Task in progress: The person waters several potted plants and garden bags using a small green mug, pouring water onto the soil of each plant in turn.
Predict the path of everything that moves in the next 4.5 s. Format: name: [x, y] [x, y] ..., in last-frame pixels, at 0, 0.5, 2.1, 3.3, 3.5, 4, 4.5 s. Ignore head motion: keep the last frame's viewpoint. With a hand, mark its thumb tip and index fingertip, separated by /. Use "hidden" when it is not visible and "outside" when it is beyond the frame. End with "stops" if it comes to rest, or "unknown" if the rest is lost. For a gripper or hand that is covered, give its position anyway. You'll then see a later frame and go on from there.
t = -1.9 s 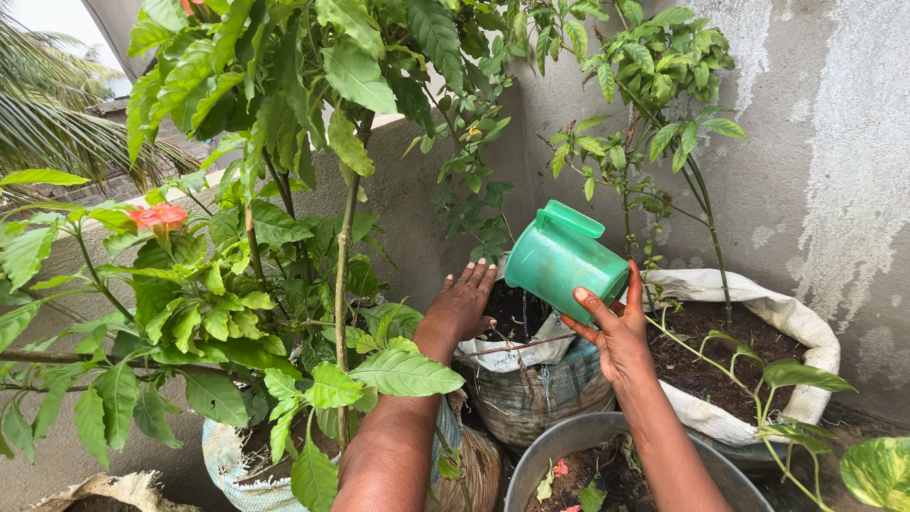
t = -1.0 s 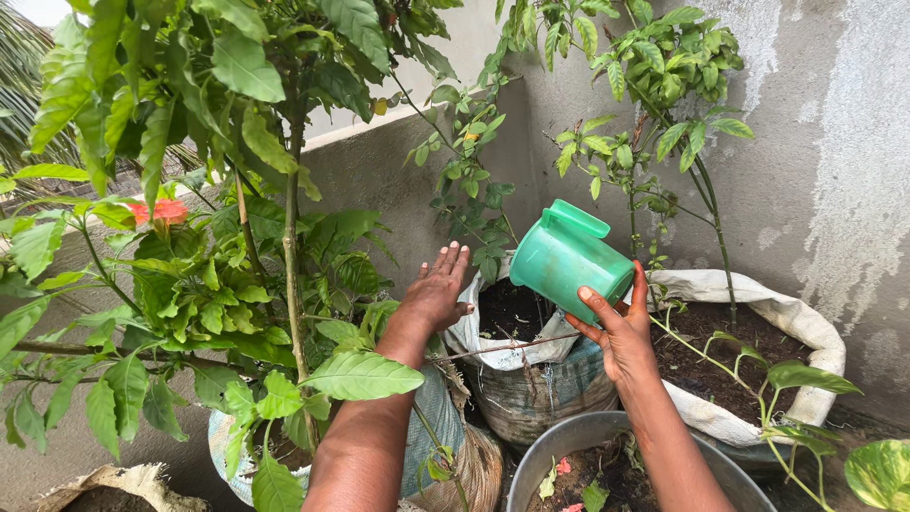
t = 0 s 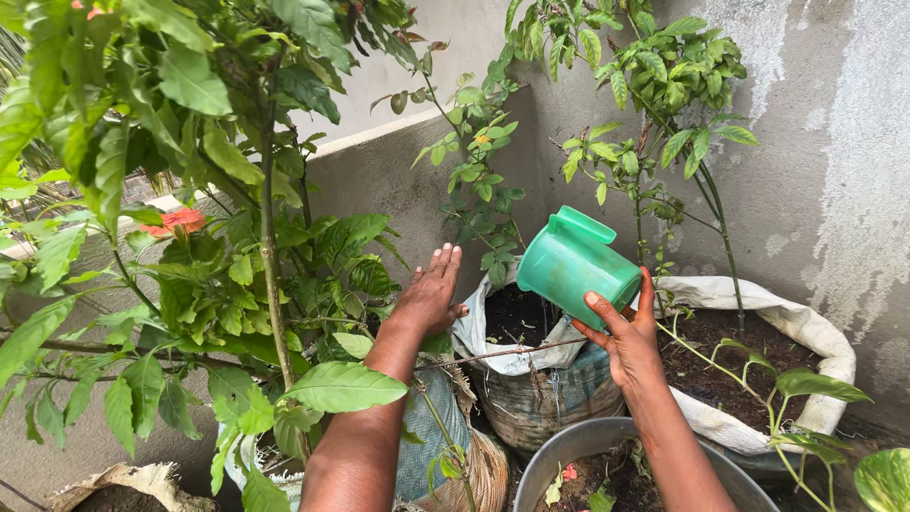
tall leafy plant with orange flowers: [220, 97] [259, 102] [314, 106] stops

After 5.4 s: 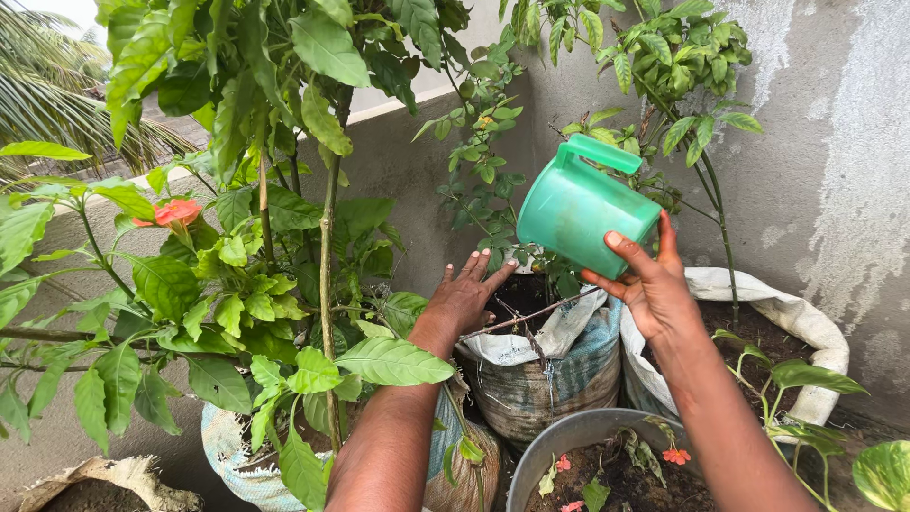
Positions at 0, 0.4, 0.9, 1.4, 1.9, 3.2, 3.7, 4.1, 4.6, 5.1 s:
green plastic mug: [587, 209] [586, 189] [575, 196] [585, 186] [568, 190] [584, 185] [573, 196] stops
right hand: [612, 244]/[657, 206] [613, 215]/[654, 180] [599, 219]/[634, 186] [609, 208]/[649, 177] [590, 210]/[629, 175] [608, 209]/[654, 178] [594, 217]/[636, 184] stops

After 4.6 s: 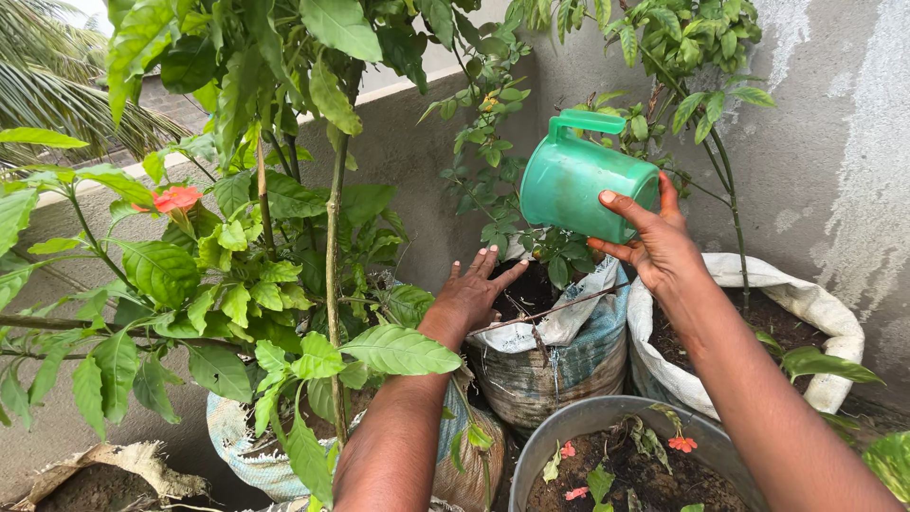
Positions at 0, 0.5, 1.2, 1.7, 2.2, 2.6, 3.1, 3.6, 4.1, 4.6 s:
green plastic mug: [587, 183] [587, 189] [624, 186] [666, 205] [737, 201] [803, 209] [866, 230] [887, 247] [896, 249] [890, 264]
tall leafy plant with orange flowers: [326, 57] [326, 57] [326, 57] [326, 57] [326, 57] [452, 6] [839, 18] [846, 22] [874, 13] outside
left hand: [494, 320]/[526, 263] [494, 318]/[526, 259] [492, 319]/[522, 258] [483, 295]/[523, 245] [501, 232]/[517, 175] [539, 194]/[519, 155] [719, 297]/[727, 253] [717, 362]/[727, 316] [738, 356]/[739, 312] [735, 351]/[734, 300]
right hand: [608, 203]/[654, 170] [606, 208]/[653, 173] [648, 206]/[692, 171] [692, 226]/[739, 194] [775, 226]/[825, 202] [846, 237]/[895, 207] outside outside outside outside

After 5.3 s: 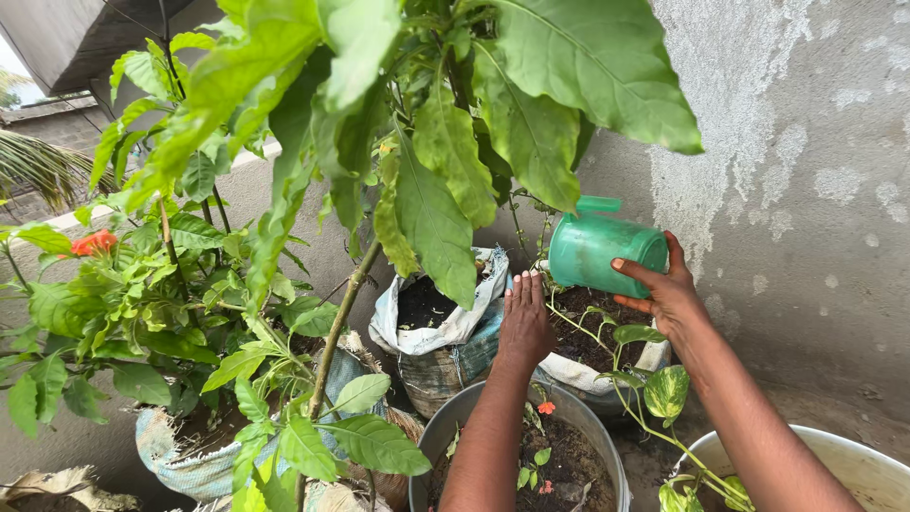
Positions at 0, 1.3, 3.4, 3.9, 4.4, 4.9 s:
green plastic mug: [607, 252] [540, 294] hidden hidden hidden [524, 419]
left hand: [538, 321]/[531, 272] [503, 315]/[485, 289] unknown
right hand: [616, 268]/[667, 232] [575, 314]/[578, 279] [574, 325]/[586, 287] [582, 322]/[592, 294] [584, 315]/[592, 293] [580, 312]/[584, 291]

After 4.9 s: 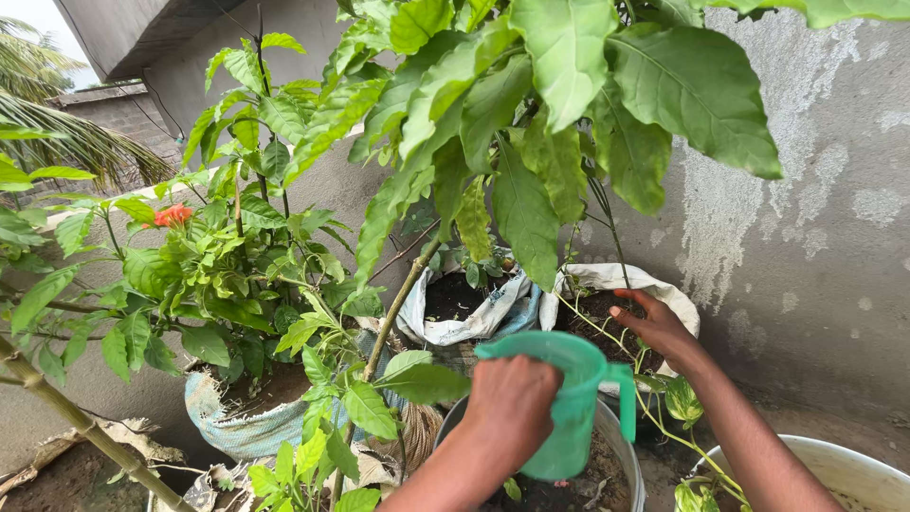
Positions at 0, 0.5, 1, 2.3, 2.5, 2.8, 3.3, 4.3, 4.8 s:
green plastic mug: [557, 402] [610, 261] [668, 254] [738, 263] [738, 264] [734, 269] [742, 268] [734, 265] [721, 265]
tall leafy plant with orange flowers: [512, 111] [512, 111] [512, 111] [512, 111] [512, 111] [512, 111] [530, 104] [503, 124] [497, 133]
left hand: [528, 407]/[539, 401] [594, 249]/[601, 244] [650, 241]/[653, 227] [585, 375]/[589, 341] [588, 378]/[592, 346] [603, 354]/[608, 323] [612, 289]/[620, 261] [469, 261]/[462, 210] [468, 259]/[461, 216]
right hand: [613, 313]/[617, 294] [650, 293]/[625, 296] [698, 288]/[686, 265] [762, 283]/[782, 268] [759, 283]/[781, 272] [755, 287]/[776, 277] [763, 288]/[789, 278] [754, 280]/[785, 277] [741, 281]/[768, 278]

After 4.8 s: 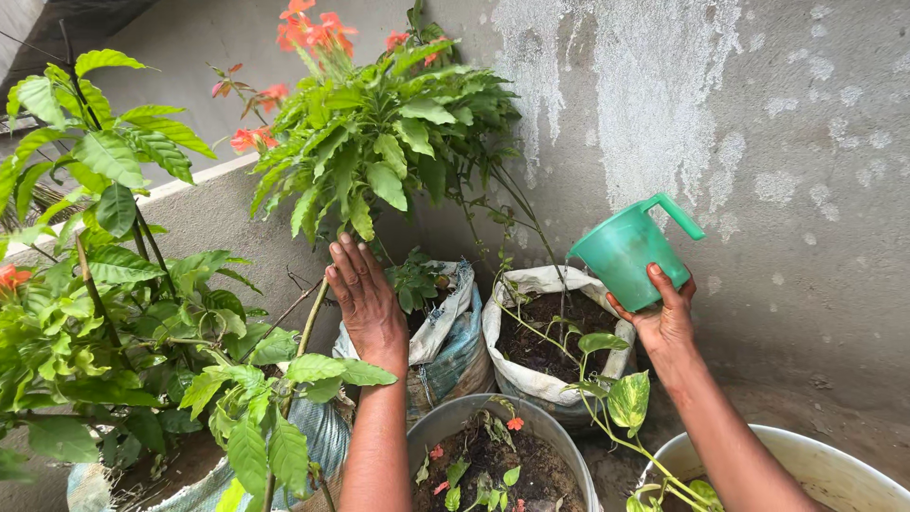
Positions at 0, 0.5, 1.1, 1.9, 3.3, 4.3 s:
green plastic mug: [631, 255] [611, 257] [597, 255] [599, 255] [659, 244] [675, 258]
tall leafy plant with orange flowers: [361, 156] [388, 176] [386, 181] [393, 186] [377, 119] [459, 197]
left hand: [375, 288]/[358, 243] [407, 294]/[389, 261] [422, 281]/[406, 254] [426, 289]/[414, 259] [386, 193]/[386, 172] [445, 247]/[441, 227]
right hand: [649, 270]/[675, 261] [626, 273]/[651, 263] [616, 272]/[636, 259] [617, 270]/[632, 256] [679, 264]/[699, 246] [695, 275]/[713, 261]

